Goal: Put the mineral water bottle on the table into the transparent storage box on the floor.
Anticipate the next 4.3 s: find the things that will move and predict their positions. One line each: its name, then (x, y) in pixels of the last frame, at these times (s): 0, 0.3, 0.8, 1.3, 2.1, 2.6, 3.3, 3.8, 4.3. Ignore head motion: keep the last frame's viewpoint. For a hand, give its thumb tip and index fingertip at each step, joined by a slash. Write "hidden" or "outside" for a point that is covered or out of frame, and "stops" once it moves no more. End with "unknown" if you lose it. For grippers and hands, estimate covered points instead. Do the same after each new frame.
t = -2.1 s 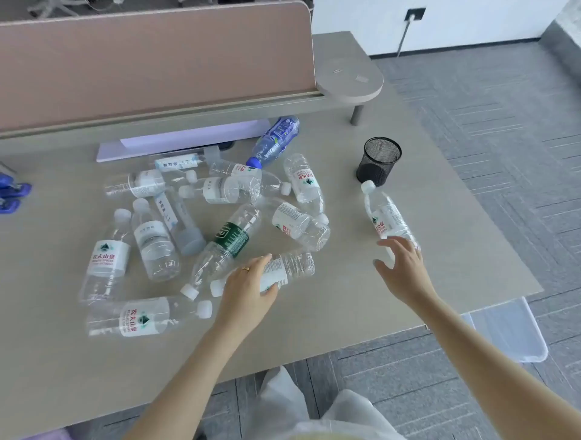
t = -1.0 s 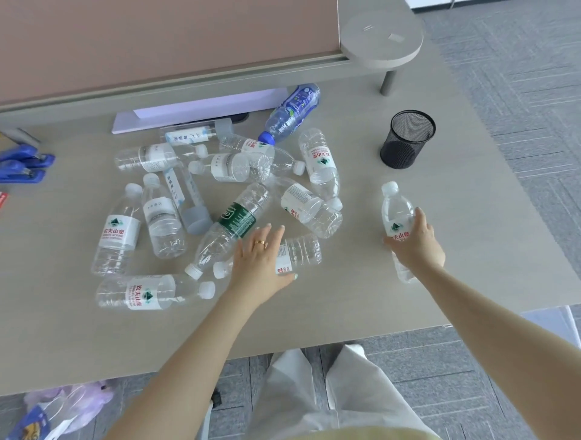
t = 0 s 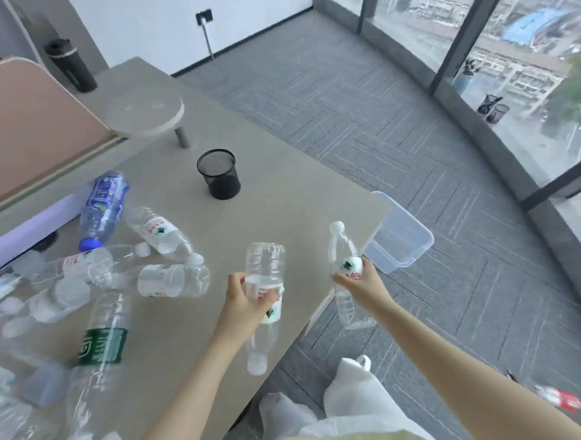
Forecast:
clear water bottle with red and white label: (350, 273) (408, 262) (473, 238) (459, 213) (418, 202) (403, 203) stops
clear water bottle with red and white label: (264, 302) (331, 288) (415, 252) (401, 209) (386, 211) (387, 214) (396, 219) (396, 219) hidden
left hand: (277, 288)/(256, 278) (345, 255)/(350, 261) (460, 218)/(438, 236) (428, 171)/(441, 183) (415, 171)/(423, 175) (419, 171)/(416, 182) (409, 179)/(403, 188) (405, 177)/(405, 180) (385, 209)/(390, 208)
right hand: (331, 275)/(347, 263) (399, 255)/(410, 250) (481, 221)/(487, 224) (466, 187)/(467, 195) (450, 177)/(462, 182) (456, 188)/(458, 193) (455, 181)/(452, 185) (438, 173)/(432, 177) (417, 182)/(411, 188)

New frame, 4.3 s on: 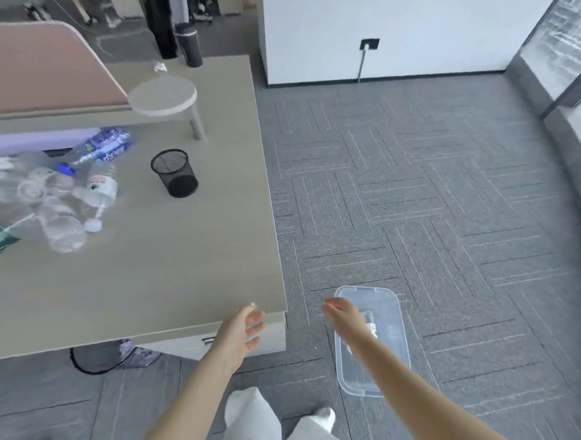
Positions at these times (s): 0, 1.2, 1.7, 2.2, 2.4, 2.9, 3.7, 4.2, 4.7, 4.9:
clear water bottle with red and white label: (60, 225) (60, 225) (60, 225) (60, 225) (63, 224) (85, 245) (129, 258) (208, 295) (326, 360) (366, 392)
clear water bottle with green label: (7, 238) (7, 238) (7, 238) (7, 238) (7, 238) (21, 243) (66, 246) (122, 266) (248, 313) (289, 340)
left hand: (255, 306)/(260, 309) outside outside outside outside outside (12, 248)/(4, 228) (59, 249)/(67, 243) (202, 347)/(199, 312) (256, 390)/(258, 346)
right hand: (326, 307)/(327, 309) (46, 291)/(59, 283) (33, 245)/(45, 232) (33, 229)/(57, 201) (48, 239)/(68, 205) (51, 256)/(75, 227) (56, 265)/(94, 234) (114, 304)/(155, 281) (245, 397)/(291, 381) (298, 436)/(351, 421)

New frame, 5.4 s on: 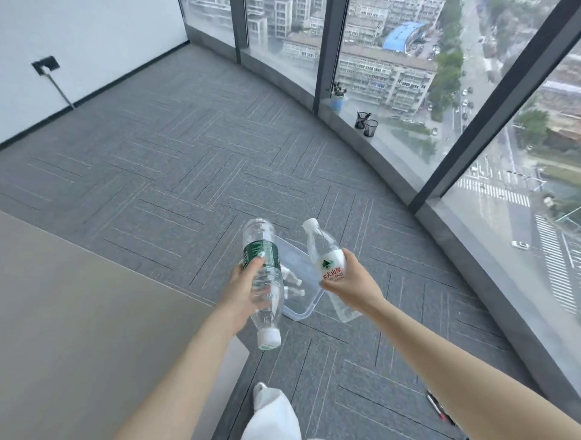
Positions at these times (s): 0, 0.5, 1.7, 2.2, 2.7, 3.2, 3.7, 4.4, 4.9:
clear water bottle with red and white label: (331, 266) (321, 266) (306, 288) (306, 288) (306, 288) hidden hidden hidden hidden
clear water bottle with green label: (263, 272) (265, 264) (268, 272) (276, 263) (276, 263) hidden hidden hidden hidden
left hand: (266, 256)/(263, 263) (264, 226)/(270, 244) (280, 238)/(274, 246) (280, 240)/(264, 244) (245, 243)/(242, 243) (117, 378)/(113, 372) outside unknown
right hand: (318, 282)/(332, 252) (305, 254)/(319, 233) (311, 242)/(314, 238) (311, 242)/(312, 239) (268, 231)/(266, 227) (148, 315)/(142, 307) outside outside outside

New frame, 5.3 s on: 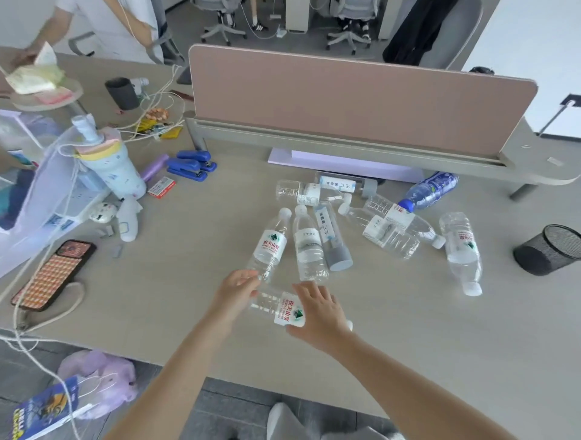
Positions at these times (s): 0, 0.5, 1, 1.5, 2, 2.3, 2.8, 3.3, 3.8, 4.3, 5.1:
clear water bottle with red and white label: (292, 309) (293, 311) (291, 316) (292, 327) (398, 355) (576, 429) outside outside outside outside outside
clear water bottle with red and white label: (270, 247) (270, 247) (273, 241) (247, 241) (350, 265) (509, 332) outside outside outside outside outside
left hand: (258, 279)/(260, 274) (266, 238)/(246, 225) (289, 245)/(263, 237) (261, 241)/(243, 239) (362, 266)/(353, 257) (521, 338)/(493, 309) outside outside outside outside outside
right hand: (285, 322)/(290, 283) (283, 320)/(284, 282) (282, 323)/(286, 290) (282, 334)/(286, 299) (380, 363)/(397, 323) (545, 428)/(580, 389) outside outside outside outside outside

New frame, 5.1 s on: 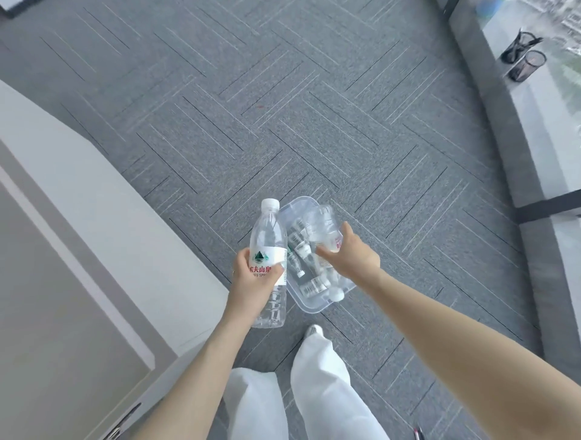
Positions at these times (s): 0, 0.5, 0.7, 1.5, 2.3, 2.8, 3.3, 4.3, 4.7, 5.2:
clear water bottle with red and white label: (268, 264) (268, 259) (283, 256) (303, 254) hidden hidden hidden hidden hidden hidden
left hand: (279, 266)/(258, 249) (277, 256)/(250, 240) (293, 252)/(270, 240) (275, 252)/(265, 245) outside outside outside outside outside outside
right hand: (313, 247)/(346, 220) (325, 256)/(340, 255) (333, 260)/(344, 261) (333, 261)/(337, 253) (33, 372)/(51, 339) outside outside outside outside outside

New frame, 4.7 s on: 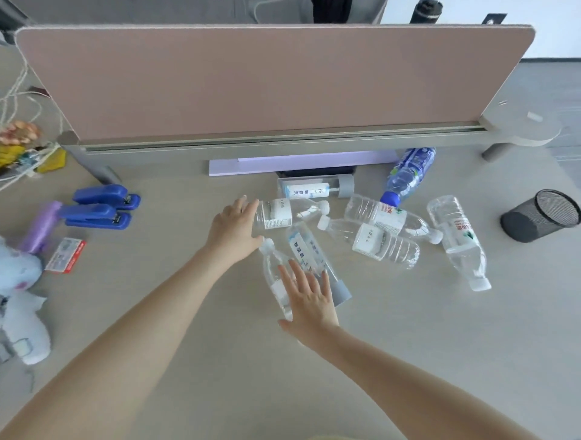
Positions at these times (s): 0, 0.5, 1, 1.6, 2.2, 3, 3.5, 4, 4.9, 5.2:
clear water bottle with white label: (281, 286) (284, 294) (283, 307) (382, 304) outside outside outside outside outside outside
clear water bottle with white label: (278, 213) (283, 211) (262, 226) (318, 240) outside outside outside outside outside outside
left hand: (264, 235)/(255, 198) (280, 240)/(279, 194) (266, 244)/(248, 219) (326, 257)/(300, 238) outside outside outside outside outside outside
right hand: (277, 323)/(281, 260) (278, 343)/(287, 275) (300, 356)/(291, 289) (384, 346)/(412, 293) outside outside outside outside outside outside

